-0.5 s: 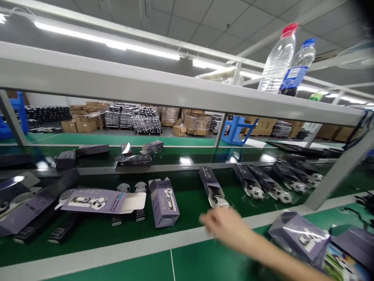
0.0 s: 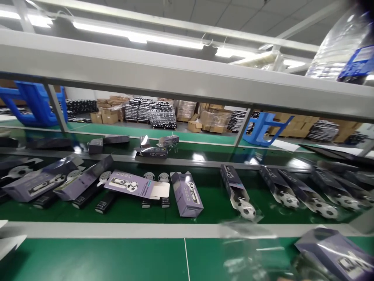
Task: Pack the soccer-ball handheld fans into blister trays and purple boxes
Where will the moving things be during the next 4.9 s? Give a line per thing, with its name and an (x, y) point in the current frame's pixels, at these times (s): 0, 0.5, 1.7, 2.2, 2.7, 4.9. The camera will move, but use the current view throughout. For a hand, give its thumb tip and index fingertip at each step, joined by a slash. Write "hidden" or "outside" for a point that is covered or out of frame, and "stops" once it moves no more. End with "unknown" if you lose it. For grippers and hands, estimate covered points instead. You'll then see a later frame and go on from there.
purple fan box: (133, 185) (114, 212) (212, 182) stops
purple fan box: (186, 194) (186, 194) (186, 194) (186, 194) (188, 192) (187, 182)
purple fan box: (87, 178) (87, 178) (87, 178) (87, 178) (87, 178) (101, 180)
clear plastic sleeve: hidden (194, 229) (219, 201) (219, 201) (219, 201) hidden
left hand: outside/(177, 254) (113, 225)/(127, 196) unknown

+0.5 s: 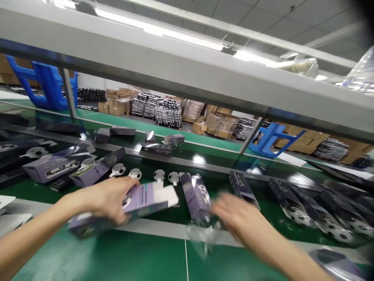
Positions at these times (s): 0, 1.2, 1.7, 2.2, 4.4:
purple fan box: (129, 205) (224, 187) stops
purple fan box: (196, 195) (196, 195) (196, 195) (198, 194) (198, 184)
purple fan box: (99, 168) (99, 168) (99, 168) (99, 168) (112, 170)
clear plastic sleeve: (205, 233) (230, 208) (230, 208) (230, 208) hidden
right hand: (221, 219)/(208, 219) (193, 224)/(197, 232) unknown

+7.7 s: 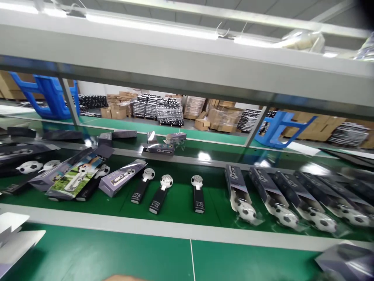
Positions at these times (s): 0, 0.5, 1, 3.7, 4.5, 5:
purple fan box: (123, 177) (123, 177) (143, 182) (258, 183) stops
purple box with green picture: (79, 172) (79, 172) (79, 172) (104, 173) (182, 222) (237, 178)
soccer-ball handheld fan: (198, 194) (198, 194) hidden (274, 205) stops
soccer-ball handheld fan: (161, 194) (161, 194) (161, 194) (161, 194) (221, 220) (253, 201)

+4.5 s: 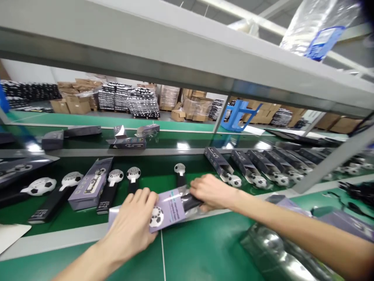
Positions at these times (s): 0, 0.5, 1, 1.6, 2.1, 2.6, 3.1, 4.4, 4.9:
purple box with green picture: (159, 211) (205, 161) (205, 161) (205, 161) (205, 161) hidden hidden hidden hidden
purple fan box: (92, 183) (92, 183) (92, 183) (125, 181) (153, 196) (223, 162) stops
purple fan box: (9, 236) (9, 236) (9, 236) (9, 236) (9, 236) (9, 236) (9, 236) (169, 188) (193, 164)
soccer-ball handheld fan: (192, 200) (218, 177) hidden hidden hidden hidden hidden hidden hidden
soccer-ball handheld fan: (181, 174) (181, 174) (181, 174) (200, 175) (183, 177) (226, 174) stops
soccer-ball handheld fan: (133, 180) (133, 180) (133, 180) (133, 180) (133, 180) (133, 180) (133, 180) (191, 184) (201, 179)
clear plastic sleeve: hidden hidden (191, 162) (203, 176) (180, 179) (220, 183) (220, 183) hidden hidden
clear plastic sleeve: hidden hidden hidden hidden hidden hidden (202, 272) (193, 187) (201, 185)
right hand: (203, 206)/(199, 197) (175, 232)/(178, 240) (180, 185)/(176, 188) (200, 169)/(196, 171) (196, 180)/(194, 173) (239, 244)/(235, 249) outside (191, 194)/(191, 187) (138, 275)/(145, 266)

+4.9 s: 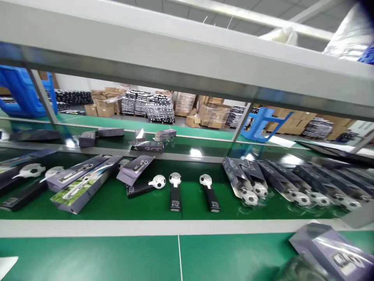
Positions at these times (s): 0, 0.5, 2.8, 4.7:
purple fan box: (136, 169) (147, 163) (256, 195) (256, 195)
purple box with green picture: (86, 186) (86, 186) (147, 188) (294, 195)

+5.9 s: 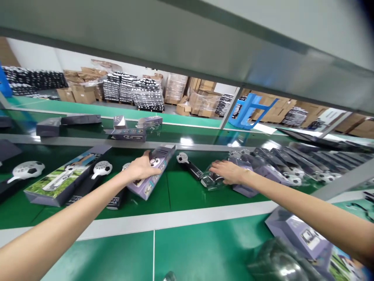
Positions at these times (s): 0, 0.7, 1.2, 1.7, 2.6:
purple fan box: (152, 172) (147, 228) (195, 181) (166, 200) (166, 200)
soccer-ball handheld fan: (213, 178) (221, 201) hidden hidden hidden
clear plastic sleeve: (213, 180) (220, 205) hidden hidden hidden
clear plastic sleeve: hidden hidden hidden outside (284, 148)
left hand: (160, 172)/(150, 154) outside/(147, 199) (202, 214)/(178, 174) unknown
right hand: (226, 179)/(213, 172) (240, 212)/(226, 200) (226, 167)/(218, 172) unknown

